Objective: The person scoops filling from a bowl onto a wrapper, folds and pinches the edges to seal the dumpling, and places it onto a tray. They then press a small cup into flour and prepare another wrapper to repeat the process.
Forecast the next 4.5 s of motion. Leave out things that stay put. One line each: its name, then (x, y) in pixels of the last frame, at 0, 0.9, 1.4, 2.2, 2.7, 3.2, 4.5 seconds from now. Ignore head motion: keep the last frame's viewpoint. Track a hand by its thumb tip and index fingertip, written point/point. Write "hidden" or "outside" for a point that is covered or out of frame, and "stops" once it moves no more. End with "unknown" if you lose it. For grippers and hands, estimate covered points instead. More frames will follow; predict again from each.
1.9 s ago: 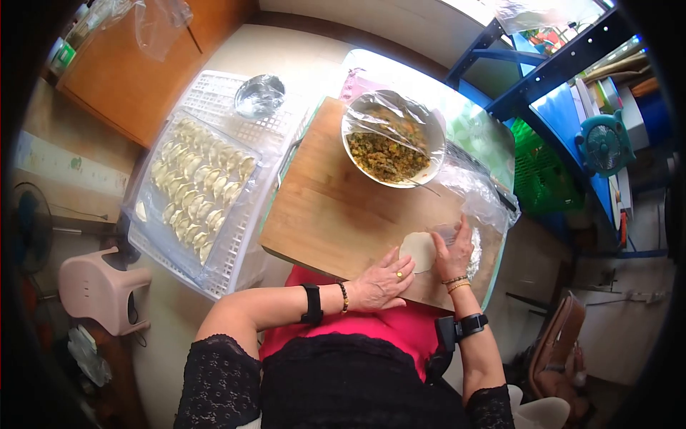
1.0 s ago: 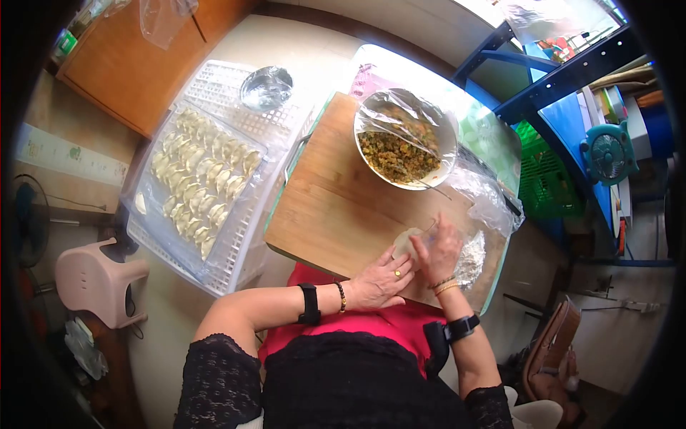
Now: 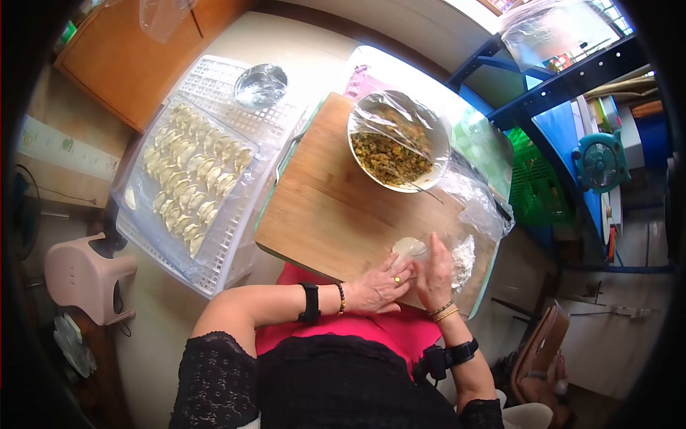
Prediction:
round dumpling wrapper: (408, 255) (402, 253) (391, 242) (405, 252) (398, 251) (394, 242) (409, 251)
small clear cup: (422, 252) (433, 232) (432, 230) (436, 240) (425, 236) (433, 233) (439, 242)
left hand: (396, 309)/(409, 280) (395, 305)/(403, 274) (388, 291)/(393, 258) (397, 309)/(406, 280) (391, 304)/(396, 274) (390, 291)/(396, 257) (398, 297)/(408, 265)
right hand: (414, 263)/(435, 233) (422, 230)/(450, 210) (420, 229)/(449, 207) (426, 245)/(454, 224) (417, 243)/(443, 215) (421, 233)/(448, 213) (430, 248)/(455, 225)

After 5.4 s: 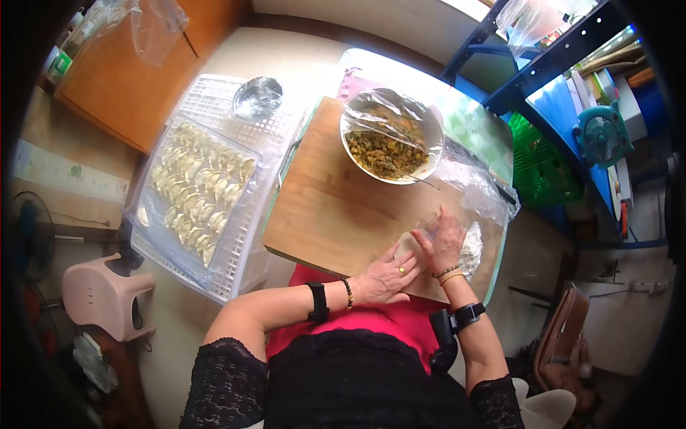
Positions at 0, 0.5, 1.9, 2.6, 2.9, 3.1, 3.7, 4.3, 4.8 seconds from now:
small clear cup: (429, 228) (426, 223) (445, 229) (428, 242) (437, 223) (429, 230) (434, 242) (428, 238) (429, 226)
left hand: (407, 300)/(417, 268) (401, 298)/(409, 265) (406, 282)/(410, 251) (406, 302)/(416, 272) (403, 299)/(414, 269) (402, 301)/(412, 271) (408, 290)/(416, 262) (406, 300)/(414, 271) (402, 297)/(408, 266)
right hand: (419, 231)/(442, 205) (416, 224)/(443, 197) (436, 233)/(459, 208) (417, 244)/(442, 216) (423, 225)/(452, 203) (421, 237)/(443, 212) (430, 250)/(452, 221) (417, 240)/(440, 215) (416, 238)/(441, 211)

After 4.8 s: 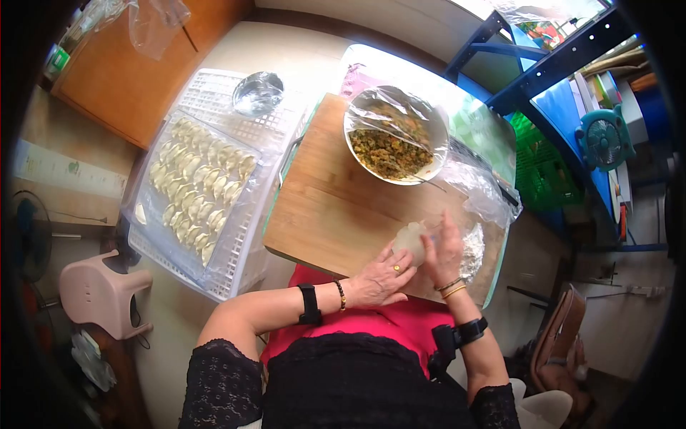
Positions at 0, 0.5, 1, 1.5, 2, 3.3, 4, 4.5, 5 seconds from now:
small clear cup: (432, 227) (425, 227) (453, 233) (453, 233) (446, 226) (455, 231) (461, 233) stops
left hand: (404, 299)/(411, 268) (399, 297)/(406, 267) (404, 282)/(411, 251) (411, 302)/(420, 274) (409, 298)/(415, 269) (401, 288)/(407, 261) (368, 246)/(372, 256) (401, 225)/(413, 248) (407, 233)/(425, 240)
right hand: (418, 239)/(445, 212) (416, 236)/(439, 206) (444, 236)/(467, 211) (439, 232)/(467, 211) (435, 225)/(461, 205) (447, 243)/(462, 220) (396, 272)/(398, 268) (405, 266)/(410, 270) (434, 216)/(446, 199)

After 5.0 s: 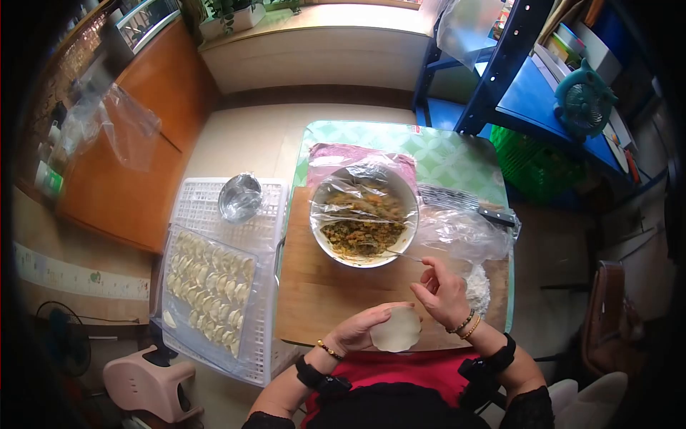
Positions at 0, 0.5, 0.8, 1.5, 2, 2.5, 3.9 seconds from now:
round dumpling wrapper: (396, 328) (388, 325) (383, 328) (376, 326) (372, 324) (369, 322) hidden
metal spoon: (399, 254) (373, 254) (386, 243) (364, 249) (359, 256) (366, 257) (368, 253)
left hand: (389, 311)/(413, 307) (375, 305)/(404, 306) (370, 306)/(399, 307) (363, 307)/(395, 308) (360, 308)/(391, 309) (357, 305)/(388, 305) unknown
right hand: (414, 286)/(423, 265) (382, 270)/(382, 263) (399, 253)/(401, 252) (372, 260)/(372, 255) (366, 263)/(365, 257) (387, 270)/(385, 262) (376, 260)/(377, 260)

